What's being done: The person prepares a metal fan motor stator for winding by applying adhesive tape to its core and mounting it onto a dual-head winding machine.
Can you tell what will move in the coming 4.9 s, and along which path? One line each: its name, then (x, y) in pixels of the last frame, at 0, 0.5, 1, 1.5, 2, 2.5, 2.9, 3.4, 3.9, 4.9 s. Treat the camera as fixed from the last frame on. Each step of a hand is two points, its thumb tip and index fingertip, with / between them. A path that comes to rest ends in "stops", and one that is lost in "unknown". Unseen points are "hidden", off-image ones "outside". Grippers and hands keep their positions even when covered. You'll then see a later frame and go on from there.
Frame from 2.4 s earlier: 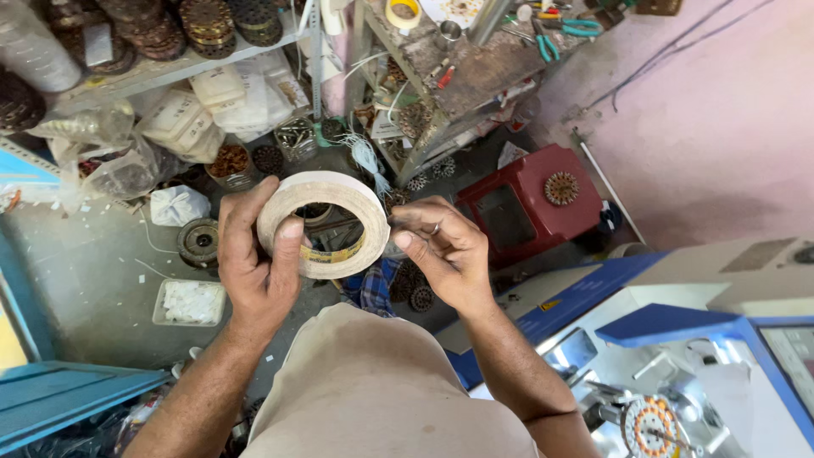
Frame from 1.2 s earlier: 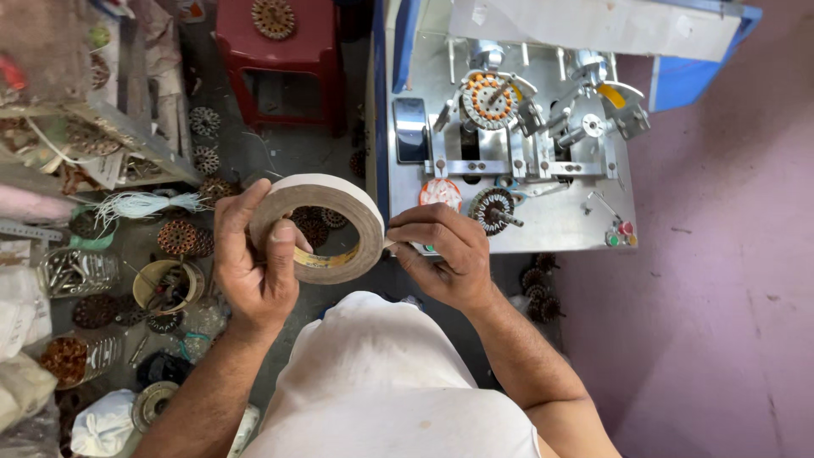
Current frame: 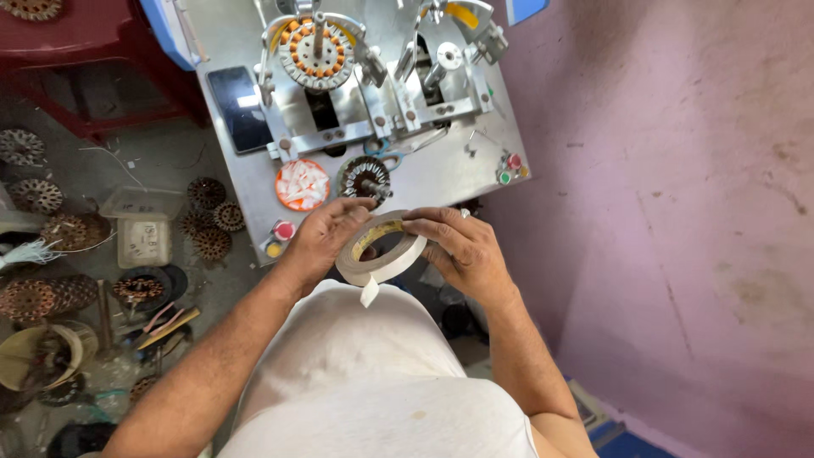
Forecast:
roll of white masking tape: (382, 248) (463, 152) (455, 158) (455, 162) (457, 173) (463, 166) (459, 163) (442, 142) (439, 134) (439, 129)
blue-handled scissors: (404, 150) (404, 150) (404, 150) (404, 150) (405, 146) (412, 160) (475, 99) (523, 129) (491, 183) (465, 169)
left hand: (359, 215)/(371, 208) (418, 168)/(424, 169) (421, 173)/(419, 175) (440, 176)/(436, 180) (444, 180)/(438, 183) (449, 175)/(444, 181) (443, 173)/(438, 180) (432, 165)/(432, 167) (430, 155)/(427, 158) (432, 156)/(430, 160)
right hand: (416, 249)/(409, 223) (486, 153)/(486, 134) (472, 159)/(470, 143) (455, 135)/(445, 133) (436, 142)/(426, 137) (442, 158)/(436, 149) (506, 87)/(495, 75) (513, 117)/(501, 110) (522, 167)/(504, 174) (507, 164)/(456, 174)

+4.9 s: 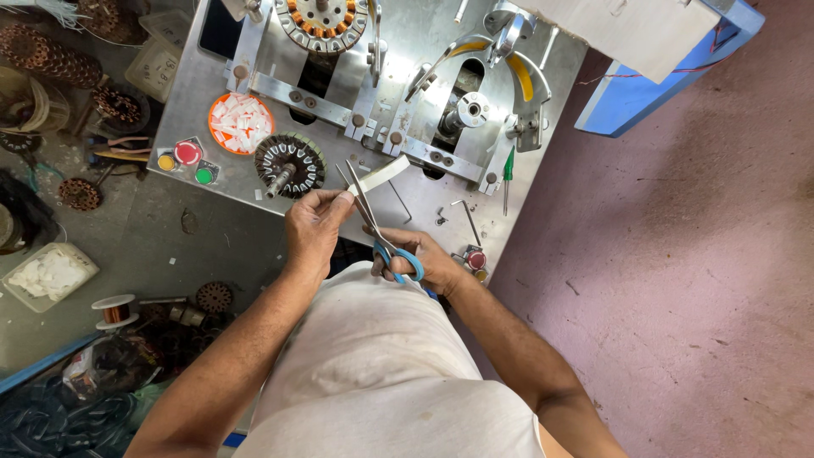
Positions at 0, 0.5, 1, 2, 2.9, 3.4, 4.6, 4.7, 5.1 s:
roll of white masking tape: (380, 174) (379, 175) (374, 179) (377, 177) (391, 172) (430, 192) outside outside outside
blue-handled scissors: (378, 234) (371, 230) (426, 221) (426, 168) (432, 200) stops
left hand: (347, 196)/(348, 197) (344, 192)/(346, 193) (335, 193)/(336, 194) (352, 202)/(349, 198) (383, 191)/(378, 169) (425, 200)/(424, 176) outside/(660, 434) outside outside
right hand: (395, 267)/(366, 232) (375, 268)/(359, 224) (406, 259)/(426, 202) (402, 194)/(404, 181) unknown

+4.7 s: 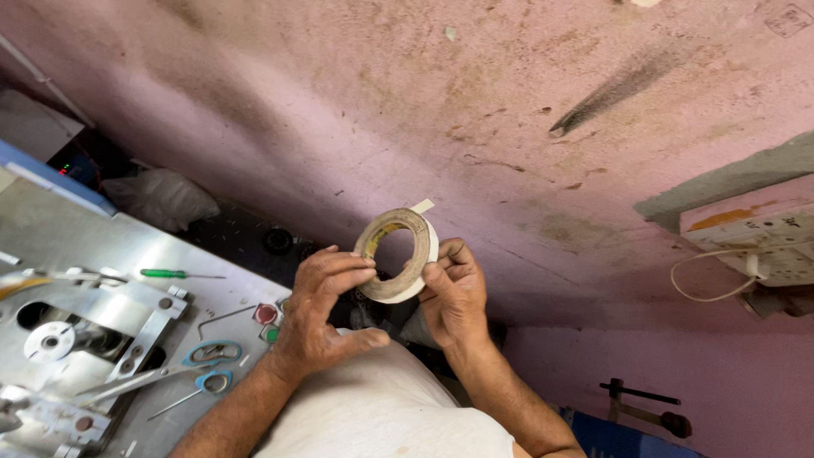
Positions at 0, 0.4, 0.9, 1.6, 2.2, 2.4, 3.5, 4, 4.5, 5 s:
roll of white masking tape: (396, 256) (408, 216) (374, 204) (379, 235) (400, 254) (436, 249) (442, 286) (447, 222) outside outside
left hand: (389, 339)/(368, 273) (377, 231)/(365, 190) (385, 172)/(382, 160) (387, 205)/(387, 199) (404, 276)/(372, 211) (406, 258)/(397, 227) (421, 308)/(425, 285) (407, 269)/(415, 227) outside outside
right hand: (431, 267)/(434, 257) (444, 241)/(446, 238) (459, 238)/(468, 233) (461, 253)/(461, 245) (456, 257)/(458, 261) (455, 261)/(456, 265) (493, 275)/(492, 275) (622, 225)/(623, 227) outside outside

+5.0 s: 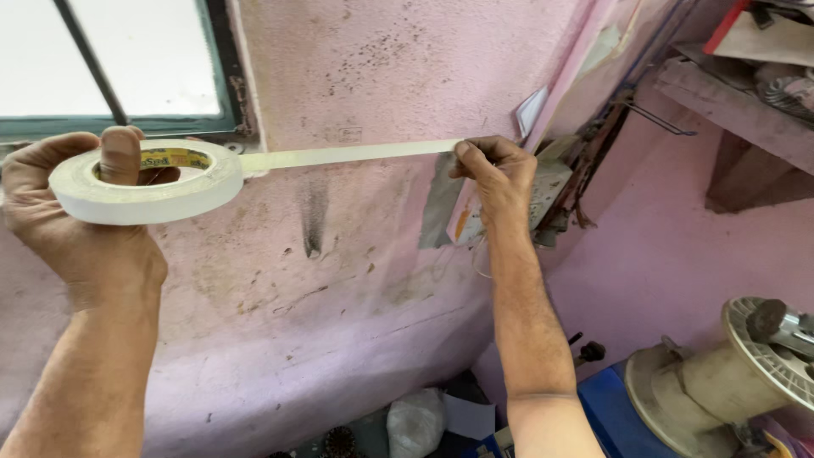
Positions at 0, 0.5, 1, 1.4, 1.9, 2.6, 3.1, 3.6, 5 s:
roll of white masking tape: (147, 181) (159, 162) (144, 162) (170, 161) (165, 175) outside outside outside hidden
left hand: (124, 135)/(84, 143) (141, 123)/(113, 120) (122, 114)/(98, 121) (132, 116)/(118, 126) (120, 125)/(105, 127) outside unknown
right hand: (464, 144)/(463, 145) (486, 127)/(485, 126) (488, 127)/(488, 132) (488, 123)/(491, 128) (485, 128)/(487, 132) (246, 443)/(247, 450) outside outside outside

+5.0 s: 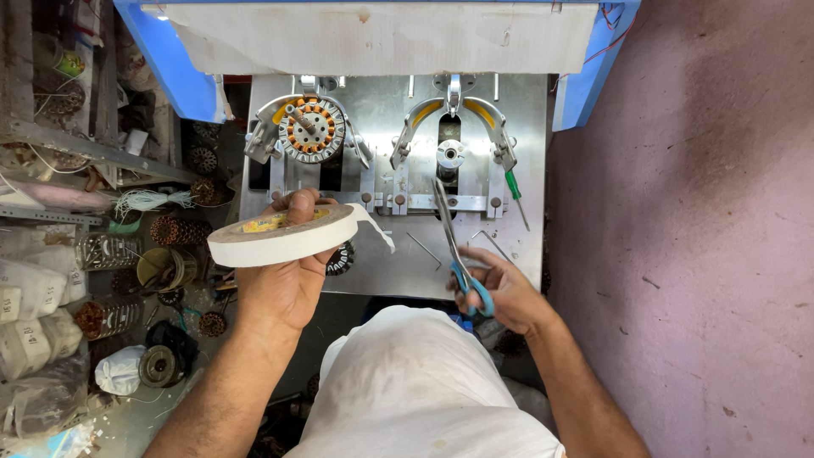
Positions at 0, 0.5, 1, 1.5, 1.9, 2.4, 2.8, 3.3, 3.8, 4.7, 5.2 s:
roll of white masking tape: (282, 234) (330, 215) (344, 239) (322, 253) (296, 278) (351, 356) (350, 308) (210, 216) (197, 224) (218, 102) (259, 88)
blue-handled scissors: (457, 258) (422, 266) (415, 258) (407, 258) (420, 261) (436, 265) (450, 263) (455, 265) (439, 267) (454, 279) (422, 277)
cut strip of masking tape: hidden hidden hidden hidden (385, 204) (411, 216) (410, 195) (431, 220) (397, 214) (435, 214) (401, 208)
left hand: (299, 199)/(304, 194) (327, 188)/(331, 180) (339, 203)/(342, 195) (329, 211)/(335, 200) (307, 232)/(304, 221) (373, 332)/(386, 277) (355, 287)/(354, 232) (215, 214)/(201, 199) (201, 228)/(188, 224) (212, 111)/(212, 117) (228, 108)/(225, 114)
right hand: (468, 300)/(454, 253) (448, 321)/(400, 252) (418, 323)/(404, 239) (406, 332)/(397, 246) (413, 333)/(405, 244) (421, 338)/(421, 241) (423, 338)/(436, 237) (423, 339)/(446, 242) (410, 336)/(430, 244) (399, 332)/(454, 258) (366, 325)/(422, 254)

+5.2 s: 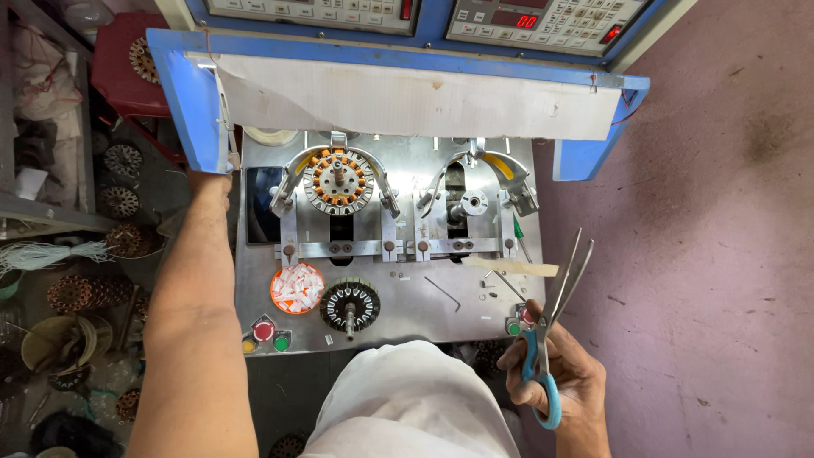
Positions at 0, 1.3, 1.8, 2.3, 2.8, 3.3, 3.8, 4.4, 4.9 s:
blue-handled scissors: (543, 333) (539, 421) (465, 312) (468, 319) stops
cut strip of masking tape: (511, 267) (472, 320) (457, 349) (470, 350) (414, 336) (404, 334) (478, 330) (493, 334) (470, 341)
left hand: (227, 154)/(221, 160) (465, 328)/(463, 315) (457, 363)/(446, 347) (472, 366)/(460, 351) (421, 352)/(405, 336) (404, 336)/(395, 333) (481, 379)/(463, 325) (406, 325)/(381, 316) (344, 324)/(339, 320)
right hand: (513, 391)/(531, 309) outside/(507, 365) (471, 345)/(465, 300) (493, 343)/(481, 322) (480, 343)/(472, 343) (471, 342)/(465, 333) (452, 344)/(490, 325) (494, 304)/(495, 297) (484, 323)/(478, 311)

